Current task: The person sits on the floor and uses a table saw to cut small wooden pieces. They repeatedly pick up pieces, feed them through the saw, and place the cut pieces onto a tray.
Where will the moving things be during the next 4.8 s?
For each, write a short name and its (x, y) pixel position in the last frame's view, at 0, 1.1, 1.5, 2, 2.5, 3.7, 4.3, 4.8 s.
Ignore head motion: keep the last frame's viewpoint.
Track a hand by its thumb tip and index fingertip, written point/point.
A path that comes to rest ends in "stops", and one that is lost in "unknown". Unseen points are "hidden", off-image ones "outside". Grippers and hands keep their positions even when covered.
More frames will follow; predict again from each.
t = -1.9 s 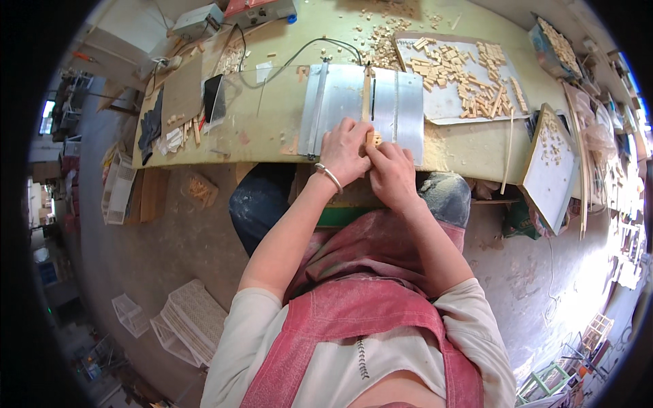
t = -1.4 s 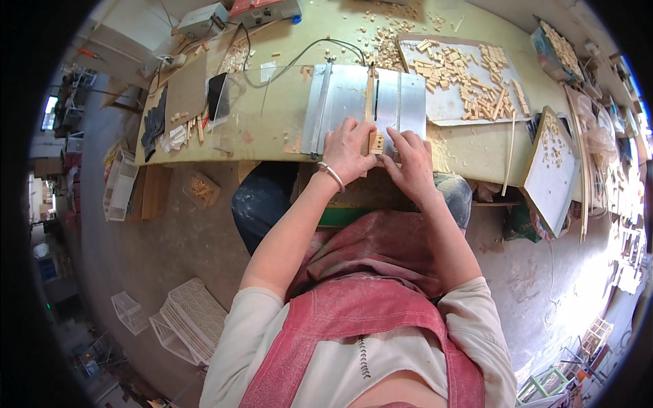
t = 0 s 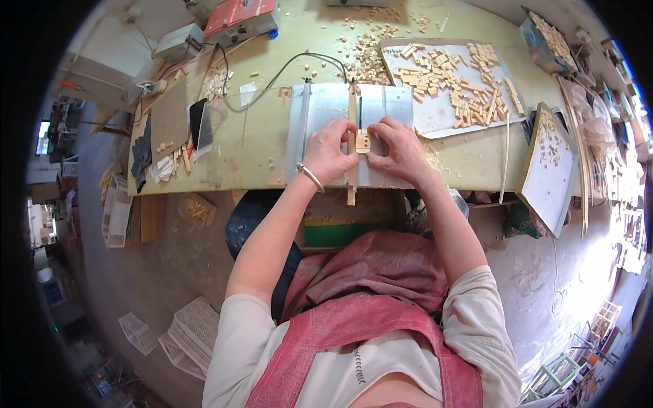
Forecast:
small wooden block: (363, 143) (365, 133) (372, 155) (376, 156) (377, 156) (380, 159) (377, 158) (370, 153)
left hand: (354, 153)/(353, 130) (355, 148)/(352, 127) (352, 169)/(349, 145) (359, 172)/(356, 150) (366, 187)/(367, 179) (368, 170)/(366, 164) (359, 166)/(359, 162) (355, 162)/(354, 156)
right hand: (372, 154)/(372, 134) (373, 144)/(372, 121) (378, 164)/(379, 142) (381, 166)/(383, 141) (381, 158)/(379, 150) (383, 158)/(382, 149) (384, 162)/(383, 149) (379, 159)/(374, 147)

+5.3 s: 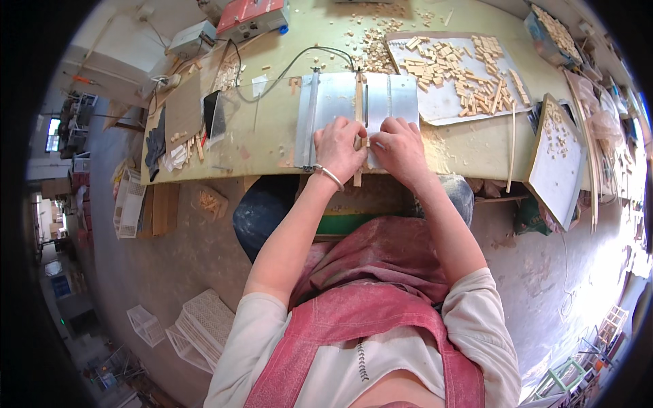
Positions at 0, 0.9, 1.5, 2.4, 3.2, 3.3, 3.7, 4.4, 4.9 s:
small wooden block: (366, 142) (366, 128) (366, 120) (393, 140) (393, 140) (393, 140) (393, 140) (389, 99) hidden
long thin wooden stick: (512, 148) (512, 148) (512, 148) (515, 141) (512, 145) (515, 151) (456, 167) (417, 108) (495, 101)
left hand: (362, 149)/(361, 138) (362, 135)/(357, 126) (363, 127)/(359, 118) (362, 174)/(366, 176) (261, 223)/(256, 212) (259, 222)/(256, 211) (249, 222)/(246, 213) (238, 231)/(236, 224) (240, 210)/(235, 200)
right hand: (378, 145)/(377, 145) (373, 135)/(375, 135) (375, 125)/(375, 125) (491, 147)/(497, 140) (505, 170)/(508, 168) (513, 178)/(515, 176) (493, 177)/(486, 170) (466, 119)/(456, 110) (504, 140)/(505, 130)

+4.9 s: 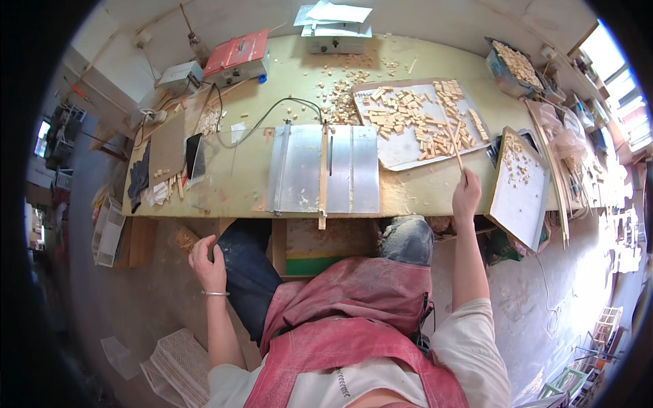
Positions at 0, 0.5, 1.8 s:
long thin wooden stick: (453, 142) (464, 175) (464, 175)
right hand: (464, 177)/(464, 168) (432, 164)/(432, 151) (386, 146)/(391, 131)

